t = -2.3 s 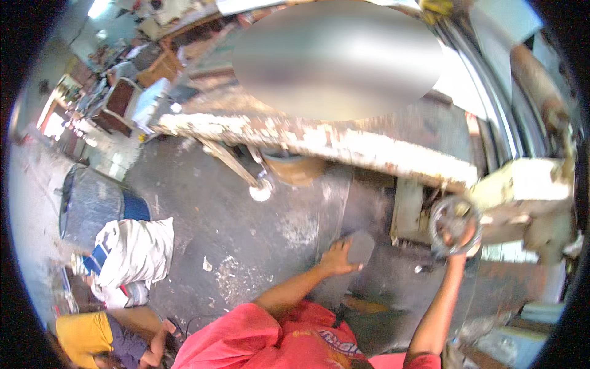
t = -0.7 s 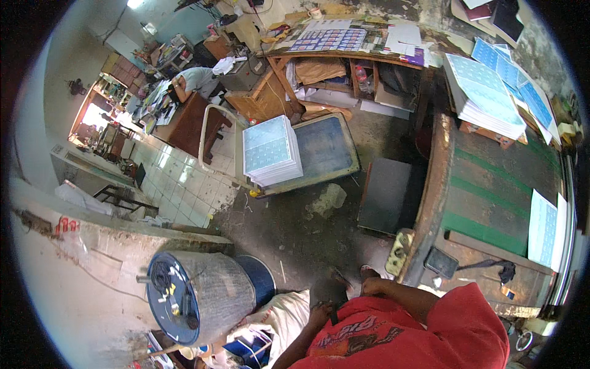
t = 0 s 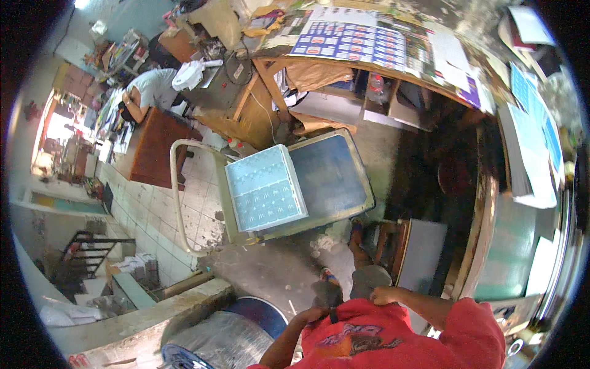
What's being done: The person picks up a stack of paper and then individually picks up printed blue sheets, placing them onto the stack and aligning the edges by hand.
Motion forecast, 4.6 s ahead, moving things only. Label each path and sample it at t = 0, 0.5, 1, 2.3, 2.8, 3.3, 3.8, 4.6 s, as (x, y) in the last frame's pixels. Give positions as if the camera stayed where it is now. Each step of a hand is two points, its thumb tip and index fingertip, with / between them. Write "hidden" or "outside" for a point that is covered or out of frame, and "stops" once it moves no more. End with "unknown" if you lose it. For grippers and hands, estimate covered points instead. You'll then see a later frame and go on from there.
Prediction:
thick stack of printed blue sheets: (265, 188) (265, 188) (268, 189) (285, 201) (285, 200) (325, 201) (406, 77) (448, 11)
left hand: (331, 313)/(334, 313) (291, 236)/(297, 241) (287, 221)/(290, 225) (275, 243)/(283, 239) (254, 240)/(262, 233) (280, 204)/(292, 206) (336, 83)/(344, 94) outside
right hand: (374, 303)/(373, 301) (309, 153)/(315, 159) (284, 149)/(289, 150) (327, 179)/(330, 177) (294, 163)/(296, 177) (359, 181)/(360, 178) (479, 104)/(467, 102) (516, 57)/(499, 47)

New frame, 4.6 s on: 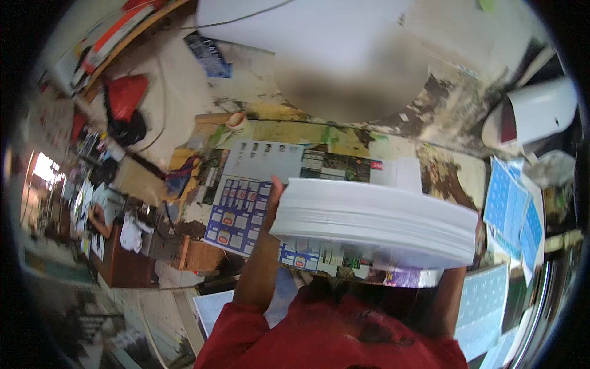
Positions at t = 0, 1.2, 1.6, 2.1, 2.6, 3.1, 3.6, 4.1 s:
thick stack of printed blue sheets: (376, 226) (362, 247) (368, 214) (383, 230) (381, 232) (371, 238) (377, 241) (354, 222)
left hand: (265, 175)/(297, 180) (264, 190)/(297, 218) (275, 187)/(308, 192) (242, 209)/(267, 206) (242, 215)/(250, 205) (262, 251)/(258, 222) (316, 268)/(294, 206) (280, 222)/(293, 222)
right hand: (489, 225)/(467, 211) (474, 219)/(456, 236) (480, 223)/(453, 221) (480, 225)/(454, 209) (458, 227)/(455, 213) (459, 259)/(454, 236) (458, 234)/(452, 228) (403, 160)/(401, 164)

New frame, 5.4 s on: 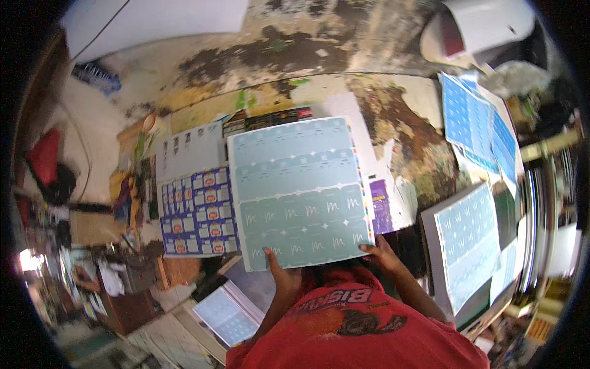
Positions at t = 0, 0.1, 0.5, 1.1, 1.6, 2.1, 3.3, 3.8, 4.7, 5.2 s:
thick stack of printed blue sheets: (300, 194) (299, 192) (308, 185) (304, 177) (285, 115) stops
thin batch of printed blue sheets: hidden hidden hidden hidden (303, 178) (306, 179) (304, 185) (300, 170) (300, 182) (259, 179)
left hand: (264, 251)/(279, 238) (259, 254)/(277, 241) (248, 253)/(260, 242) (253, 244)/(241, 237) (258, 246)/(249, 241) (258, 244)/(248, 240) (298, 249)/(297, 238) (299, 243)/(291, 234) (280, 265)/(263, 248) (140, 204)/(144, 186)
right hand: (362, 246)/(364, 236) (361, 245)/(362, 236) (374, 226)/(372, 221) (370, 223)/(369, 216) (378, 231)/(385, 225) (383, 227)/(385, 219) (317, 252)/(324, 232) (317, 243)/(324, 231) (352, 256)/(364, 235) (454, 163)/(457, 141)

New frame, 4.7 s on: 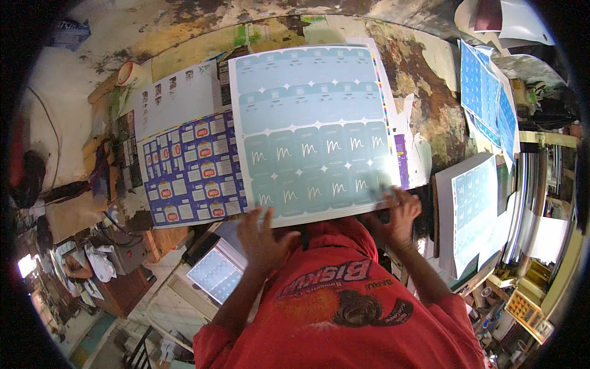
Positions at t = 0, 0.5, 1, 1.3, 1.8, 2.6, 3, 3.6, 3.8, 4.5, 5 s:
thin batch of printed blue sheets: (313, 131) (346, 138) (314, 133) (313, 133) (317, 103) (315, 139) (316, 140) (313, 100) (310, 99) (303, 111) (305, 98)
left hand: (294, 230)/(273, 211) (114, 194)/(117, 159) (226, 79)/(236, 81) (249, 91)/(246, 89) (272, 118)/(262, 84) (315, 229)/(308, 193) (305, 228)/(308, 216) (297, 115)/(272, 127) (295, 119)/(273, 133) (309, 177)/(286, 185) (302, 151)/(276, 165)
right hand: (369, 215)/(385, 193) (517, 147)/(518, 124) (377, 58)/(362, 66) (356, 72)/(351, 74) (354, 103)/(347, 64) (360, 194)/(365, 159) (351, 221)/(350, 205) (335, 114)/(356, 113) (326, 117)/(350, 124) (336, 176)/(356, 171) (334, 145)/(360, 143)

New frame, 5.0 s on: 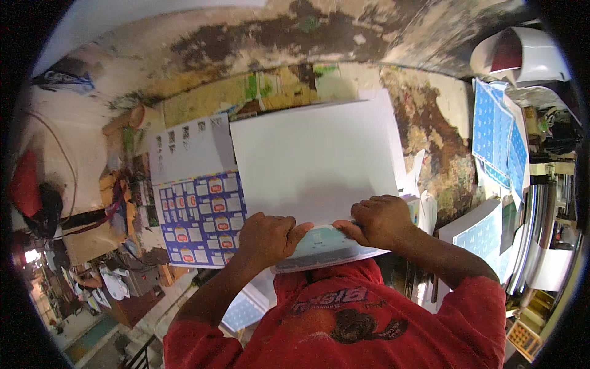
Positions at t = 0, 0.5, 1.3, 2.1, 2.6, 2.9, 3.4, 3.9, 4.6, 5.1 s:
thin batch of printed blue sheets: (315, 175) (314, 209) (317, 195) (319, 200) (318, 197) (321, 212) (462, 249) (456, 257) (466, 256) (476, 263)
left hand: (309, 229)/(285, 236) (283, 115)/(256, 137) (263, 144)/(258, 137) (259, 150)/(249, 133) (283, 278)/(282, 277) (292, 282)/(292, 271) (474, 198)/(466, 190) (463, 236)/(467, 201) (439, 236)/(460, 221) (459, 350)/(480, 314)
right hand: (338, 228)/(364, 221) (313, 112)/(347, 129) (362, 130)/(359, 125) (366, 142)/(363, 121) (316, 127)/(329, 117) (344, 149)/(352, 132) (472, 296)/(467, 297) (464, 302)/(458, 303) (485, 285)/(491, 275) (462, 260)/(463, 250)

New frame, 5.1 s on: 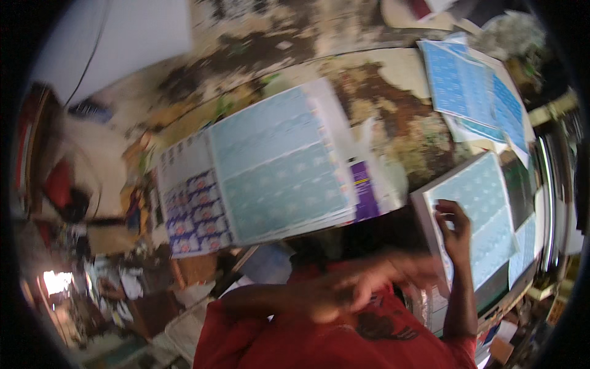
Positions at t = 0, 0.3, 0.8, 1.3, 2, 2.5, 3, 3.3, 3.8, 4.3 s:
thin batch of printed blue sheets: hidden hidden (277, 167) (278, 168) (279, 177) (277, 175) (263, 178) (268, 170) (271, 164) (276, 170)
left hand: (360, 290)/(431, 253) outside/(335, 359) (257, 241)/(237, 221) (249, 242)/(242, 235) (237, 249)/(234, 241) (277, 246)/(266, 236) (269, 235)/(265, 225) (271, 232)/(261, 220) (275, 227)/(266, 226) (282, 244)/(272, 233)
right hand: (438, 215)/(439, 204) (352, 201)/(358, 193) (354, 215)/(360, 190) (352, 210)/(361, 199) (357, 229)/(357, 219) (356, 222)/(355, 222) (293, 235)/(293, 214) (300, 228)/(297, 213) (295, 226)/(302, 217) (304, 243)/(306, 225)

